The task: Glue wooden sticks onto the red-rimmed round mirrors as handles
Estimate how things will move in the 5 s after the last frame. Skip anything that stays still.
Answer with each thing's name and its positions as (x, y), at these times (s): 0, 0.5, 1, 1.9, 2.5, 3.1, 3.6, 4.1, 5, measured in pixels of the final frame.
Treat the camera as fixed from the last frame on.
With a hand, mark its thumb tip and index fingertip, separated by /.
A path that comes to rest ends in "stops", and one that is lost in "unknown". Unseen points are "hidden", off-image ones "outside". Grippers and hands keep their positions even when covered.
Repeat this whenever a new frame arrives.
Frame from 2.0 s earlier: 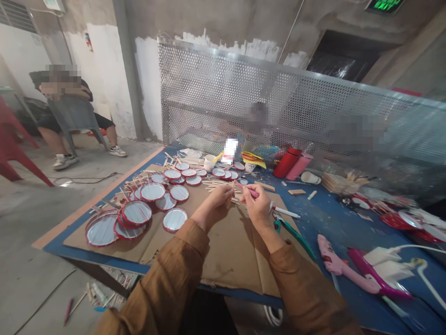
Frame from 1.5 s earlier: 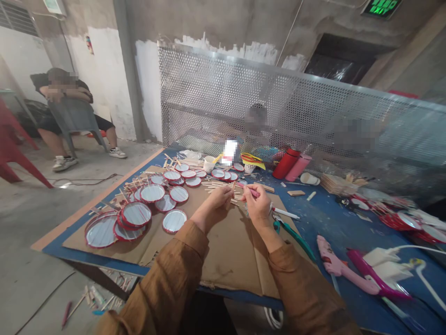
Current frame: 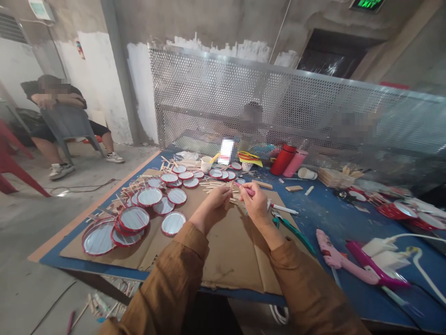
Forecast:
small wooden stick: (231, 190) (232, 198) (236, 203) (231, 203) (229, 205) (232, 206) (232, 204) (232, 200) (233, 197)
pink craft knife: (247, 190) (248, 190) (263, 190) (254, 196) (242, 203) (249, 202) (252, 197) stops
left hand: (234, 193)/(233, 198) (235, 196)/(232, 201) (242, 203)/(238, 206) (242, 200)/(235, 208) (243, 205)/(240, 210) (244, 197)/(239, 205) (242, 199)/(236, 203) stops
right hand: (241, 186)/(242, 188) (243, 186)/(243, 189) (257, 186)/(259, 188) (248, 186)/(239, 190) (233, 195)/(230, 204) (240, 192)/(236, 200) (244, 188)/(243, 190) stops

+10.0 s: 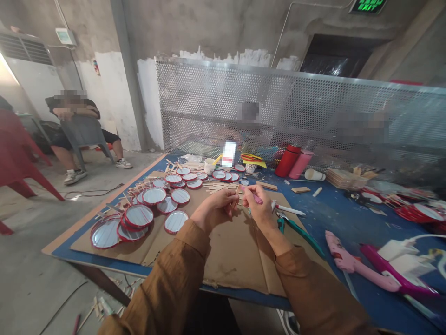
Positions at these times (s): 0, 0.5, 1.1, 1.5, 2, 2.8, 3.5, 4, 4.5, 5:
pink craft knife: (254, 196) (254, 196) (252, 196) (253, 196) (253, 197) (254, 197) (260, 196) (292, 194) (273, 193) (273, 193)
white marker pen: (292, 211) (292, 211) (292, 211) (292, 211) (292, 211) (292, 211) (292, 211) (286, 209) (282, 207) (271, 185)
right hand: (246, 188)/(246, 192) (244, 189)/(244, 193) (244, 189)/(245, 193) (245, 188)/(245, 192) (242, 188)/(244, 192) (245, 188)/(245, 192) (243, 191)/(243, 194) (286, 195)/(281, 192) (285, 207)/(285, 206) (270, 181)/(272, 182)

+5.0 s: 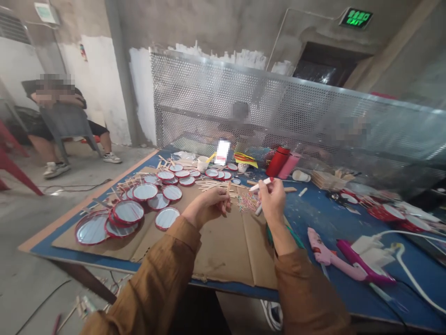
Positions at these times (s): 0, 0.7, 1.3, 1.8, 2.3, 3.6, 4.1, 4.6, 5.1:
white marker pen: (261, 184) (261, 187) (272, 209) stops
gray-white craft knife: (259, 209) (259, 209) (259, 209) (258, 203) (242, 191) (239, 194) (235, 194) stops
right hand: (260, 180)/(262, 181) (259, 182)/(261, 183) (276, 205)/(271, 203) (258, 204)/(254, 204) (240, 188)/(239, 186) (240, 189)/(240, 191) (235, 190)/(236, 191) stops

